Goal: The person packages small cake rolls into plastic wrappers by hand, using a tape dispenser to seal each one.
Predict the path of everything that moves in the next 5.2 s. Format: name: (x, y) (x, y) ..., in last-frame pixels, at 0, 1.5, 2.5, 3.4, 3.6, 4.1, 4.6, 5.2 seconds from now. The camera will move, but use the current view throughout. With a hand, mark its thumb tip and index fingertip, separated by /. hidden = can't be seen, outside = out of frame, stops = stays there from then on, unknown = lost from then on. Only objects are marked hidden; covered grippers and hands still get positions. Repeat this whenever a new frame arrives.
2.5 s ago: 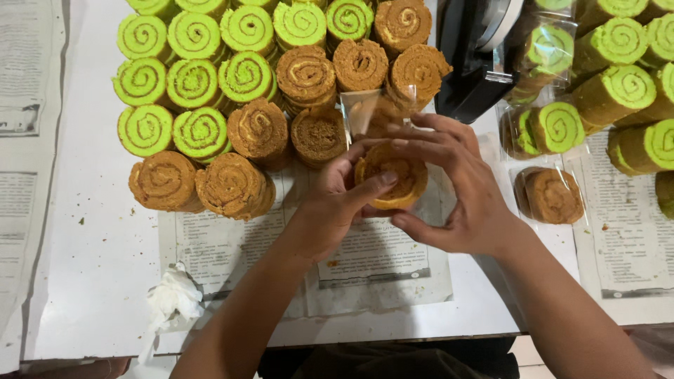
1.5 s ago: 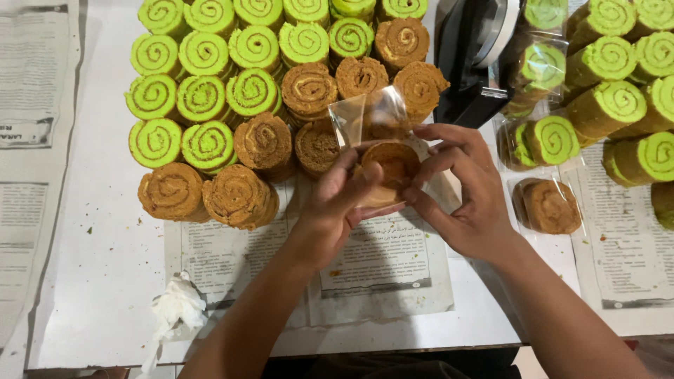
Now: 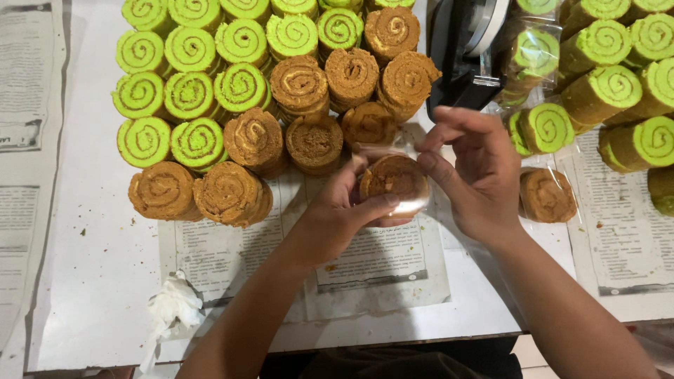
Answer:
brown cake roll slice in clear wrapper: (393, 186) (383, 160) (399, 173) (398, 178) (399, 179) (398, 181) (390, 172) (384, 164)
left hand: (398, 199)/(398, 160) (390, 184)/(382, 134) (397, 184)/(392, 167) (399, 186)/(394, 167) (399, 186)/(394, 169) (399, 188)/(395, 170) (390, 180)/(381, 162) (384, 173)/(377, 156)
right hand: (423, 155)/(442, 112) (396, 176)/(419, 157) (404, 173)/(433, 129) (402, 170)/(406, 149) (404, 170)/(407, 152) (403, 174)/(410, 159) (406, 168)/(423, 135) (405, 172)/(423, 128)

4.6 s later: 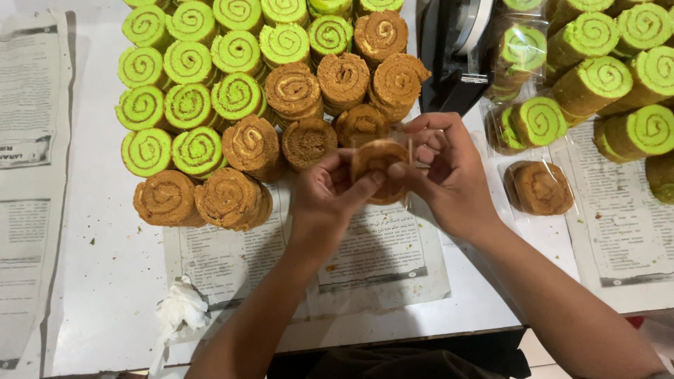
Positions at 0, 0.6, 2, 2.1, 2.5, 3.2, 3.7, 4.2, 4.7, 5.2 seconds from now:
brown cake roll slice in clear wrapper: (380, 171) (374, 163) (377, 167) (377, 168) (381, 176) (384, 180) (384, 177) (366, 158) (369, 164) (378, 169)
left hand: (381, 179)/(373, 162) (375, 172)/(368, 156) (382, 176)/(370, 162) (382, 175)/(370, 158) (382, 176)/(373, 163) (393, 180)/(382, 163) (388, 181)/(377, 164) (370, 165)/(359, 149) (375, 172)/(359, 156) (388, 185)/(373, 161)
right hand: (395, 166)/(411, 133) (395, 170)/(410, 126) (388, 176)/(411, 128) (386, 176)/(410, 122) (488, 56)/(495, 60) (476, 77)/(478, 99) (469, 110)/(479, 116) (382, 177)/(403, 102) (405, 175)/(408, 173) (395, 175)/(402, 179)

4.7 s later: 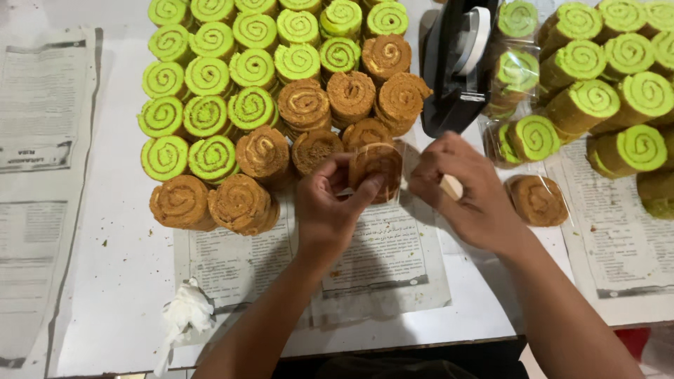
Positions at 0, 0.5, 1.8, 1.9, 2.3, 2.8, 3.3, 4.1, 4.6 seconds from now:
brown cake roll slice in clear wrapper: (376, 172) (384, 177) (375, 172) (375, 174) (383, 185) (410, 226) (388, 168) (405, 158) outside
left hand: (382, 179)/(366, 164) (394, 191)/(380, 169) (382, 181)/(366, 168) (381, 180)/(364, 168) (379, 183)/(363, 177) (409, 208)/(407, 202) (373, 171)/(363, 161) (387, 191)/(374, 167) (444, 233)/(410, 243)
right hand: (410, 181)/(413, 180) (401, 182)/(407, 187) (402, 181)/(414, 182) (401, 183)/(414, 185) (403, 203)/(426, 196) (420, 270)/(410, 180) (394, 178)/(396, 160) (422, 161)/(417, 143) outside

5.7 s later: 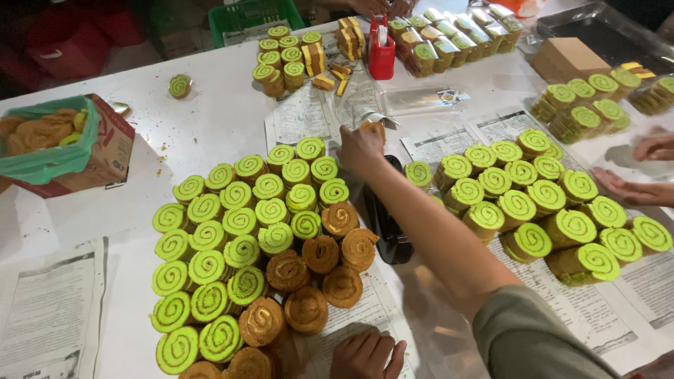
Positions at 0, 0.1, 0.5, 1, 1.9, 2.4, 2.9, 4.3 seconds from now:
left hand: (403, 340)/(385, 354) (403, 340)/(386, 355) (402, 341)/(383, 356) (402, 341)/(382, 356) (401, 340)/(385, 355) (402, 342)/(386, 357) (402, 344)/(385, 360) (455, 368)/(435, 353)
right hand: (347, 149)/(347, 141) (341, 141)/(348, 137) (362, 140)/(355, 128) (352, 136)/(382, 106) (346, 151)/(364, 115) (346, 163)/(349, 160) (344, 154)/(348, 144) (476, 364)/(465, 345)

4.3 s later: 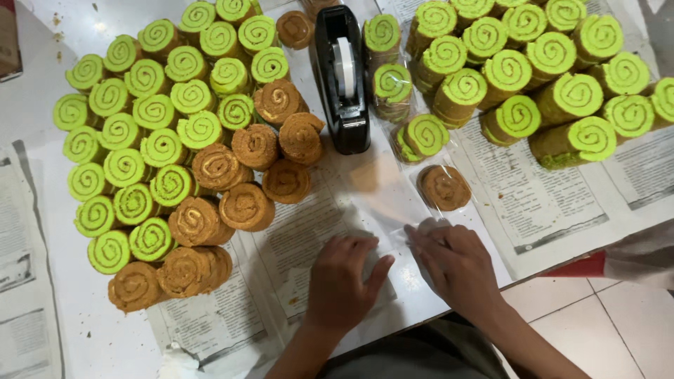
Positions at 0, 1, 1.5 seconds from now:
empty clear plastic wrapper: (394, 238) (337, 209) (317, 226)
left hand: (391, 257)/(376, 242) (336, 235)/(357, 219) (319, 245)/(338, 226)
right hand: (420, 250)/(410, 233) (409, 244)/(407, 227) (377, 254)/(371, 239)

